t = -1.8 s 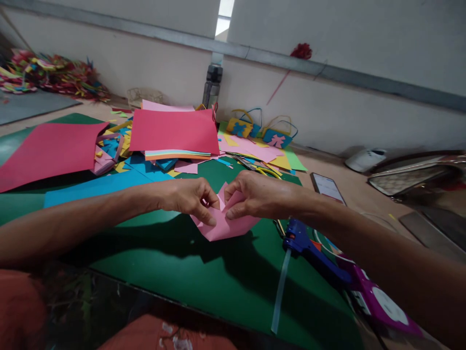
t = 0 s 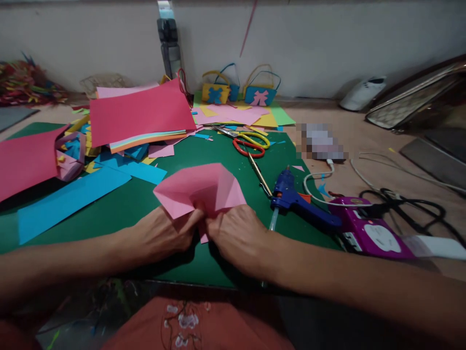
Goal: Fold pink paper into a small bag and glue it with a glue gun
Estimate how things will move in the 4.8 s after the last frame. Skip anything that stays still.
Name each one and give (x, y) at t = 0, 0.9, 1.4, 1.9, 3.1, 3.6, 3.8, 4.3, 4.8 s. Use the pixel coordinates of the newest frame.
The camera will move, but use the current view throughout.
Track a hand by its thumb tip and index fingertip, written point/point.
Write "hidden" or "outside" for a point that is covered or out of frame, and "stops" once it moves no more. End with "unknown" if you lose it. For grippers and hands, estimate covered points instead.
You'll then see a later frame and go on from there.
folded pink paper bag: (202, 197) (217, 192) (218, 191) (223, 195) (221, 199) (219, 199) (221, 197) (220, 197) (216, 191)
blue hot glue gun: (299, 202) (299, 202) (299, 202) (299, 202) (299, 202) (295, 197) (294, 210) (289, 250) (285, 243)
left hand: (179, 222)/(196, 216) (203, 252)/(198, 225) (206, 255)/(197, 229) (208, 255)/(198, 224) (207, 258)/(203, 226) (208, 256)/(202, 226) (208, 254)/(200, 227) (196, 238)/(199, 226) (189, 212)/(204, 213)

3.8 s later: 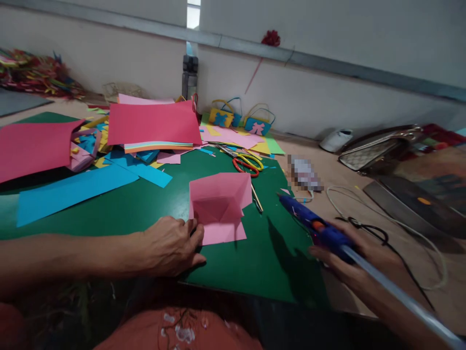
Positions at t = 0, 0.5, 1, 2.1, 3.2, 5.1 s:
folded pink paper bag: (219, 206) (218, 206) (216, 200) (225, 190) (221, 191) (221, 190)
blue hot glue gun: (280, 223) (276, 251) (275, 247) (247, 236) (234, 219) (251, 225)
left hand: (203, 257)/(196, 232) (193, 242)/(196, 231) (190, 216)/(203, 219) (206, 197)/(218, 198) stops

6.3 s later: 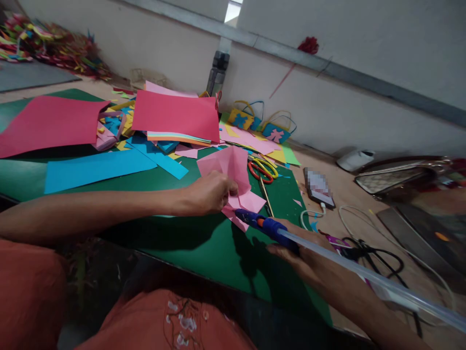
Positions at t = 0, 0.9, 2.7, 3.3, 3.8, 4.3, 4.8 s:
folded pink paper bag: (233, 185) (233, 181) (229, 175) (237, 188) (241, 184) (239, 184) (238, 186)
blue hot glue gun: (267, 227) (270, 228) (261, 232) (317, 216) (291, 218) (298, 222) (298, 222)
left hand: (221, 197)/(230, 203) (221, 198)/(227, 204) (221, 198)/(229, 204) (224, 190)/(227, 195) (219, 189)/(223, 193) (216, 189)/(217, 197) (215, 192)/(217, 200)
right hand: (275, 239)/(259, 227) (276, 240)/(260, 227) (269, 242)/(258, 223) (331, 226)/(322, 202) (305, 227)/(298, 210) (259, 213)/(256, 205) (232, 216)/(234, 219)

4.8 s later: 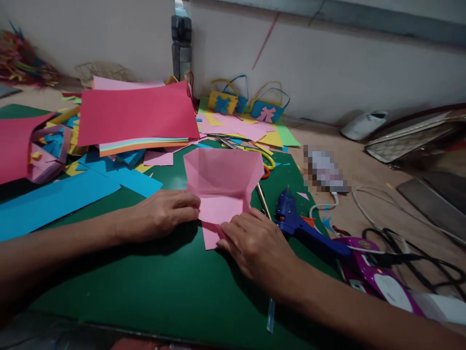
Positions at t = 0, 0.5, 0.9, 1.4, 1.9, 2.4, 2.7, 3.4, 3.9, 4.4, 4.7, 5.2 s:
folded pink paper bag: (221, 194) (231, 197) (232, 196) (235, 196) (236, 197) (233, 197) (232, 198) (235, 196) (218, 185) (218, 221) (218, 232) (230, 246)
left hand: (191, 212)/(197, 219) (194, 220)/(197, 224) (198, 218)/(207, 218) (208, 220)/(209, 221) (205, 223)/(208, 223) (204, 219)/(208, 217) (204, 220)/(208, 217) (206, 220)/(209, 216) (205, 193)/(214, 195) (205, 230)/(213, 212) (209, 257)/(208, 244) (213, 281)/(211, 271)
right hand: (220, 235)/(224, 237) (224, 236)/(225, 233) (228, 236)/(223, 228) (249, 235)/(221, 221) (242, 232)/(218, 214) (232, 225)/(213, 210) (231, 223)/(210, 207) (231, 227)/(220, 216) (240, 220)/(239, 221) (254, 213)/(259, 224) (240, 216)/(247, 228) (231, 224)/(241, 231)

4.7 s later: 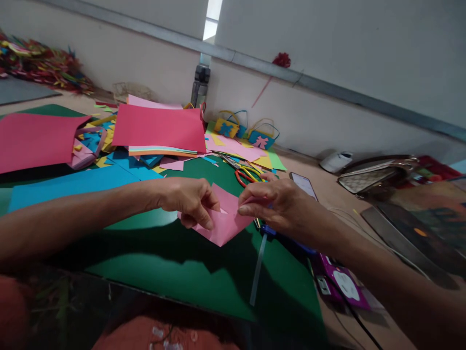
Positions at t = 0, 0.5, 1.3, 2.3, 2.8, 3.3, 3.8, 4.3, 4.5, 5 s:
folded pink paper bag: (222, 216) (230, 225) (239, 232) (233, 231) (234, 232) (227, 224) (224, 225) (223, 226) (223, 226) (226, 229)
left hand: (215, 233)/(213, 226) (217, 247)/(215, 243) (209, 255)/(208, 247) (208, 263)/(207, 244) (208, 262)/(201, 242) (208, 261)/(204, 245) (206, 258)/(203, 245) (206, 256)/(212, 242) (206, 257)/(214, 241) (207, 265)/(207, 245)
right hand: (239, 205)/(242, 214) (232, 210)/(239, 216) (232, 216)/(235, 216) (243, 231)/(257, 229) (241, 228)/(250, 227) (229, 218)/(238, 216) (220, 214)/(233, 215) (215, 215)/(234, 216) (214, 215)/(230, 217) (214, 213)/(229, 217)

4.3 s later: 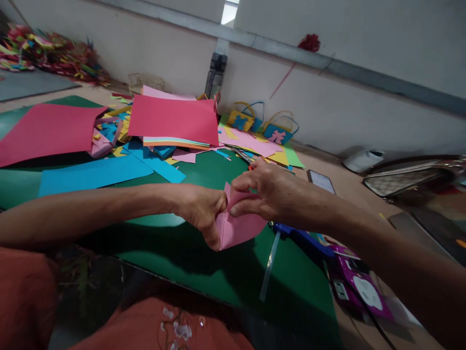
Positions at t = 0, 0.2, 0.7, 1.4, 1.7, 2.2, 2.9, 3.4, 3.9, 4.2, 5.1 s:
folded pink paper bag: (237, 221) (237, 220) (240, 224) (240, 222) (234, 184) (239, 199) (240, 204) (235, 204) (234, 206) (234, 207) (232, 202)
left hand: (219, 249)/(226, 236) (219, 250)/(227, 235) (219, 258)/(220, 239) (227, 242)/(221, 237) (213, 201)/(207, 206) (215, 203)/(209, 204) (212, 206)/(212, 207) (209, 215)/(204, 214) (195, 224)/(208, 222) (193, 226)/(207, 224) (195, 231)/(207, 231)
right hand: (230, 209)/(250, 211) (228, 209)/(245, 212) (228, 207)/(244, 212) (233, 203)/(248, 211) (250, 211)/(259, 214) (247, 234)/(233, 230) (233, 233)/(223, 223) (231, 233)/(218, 220) (232, 236)/(223, 231) (228, 234)/(221, 232) (216, 230)/(222, 229)

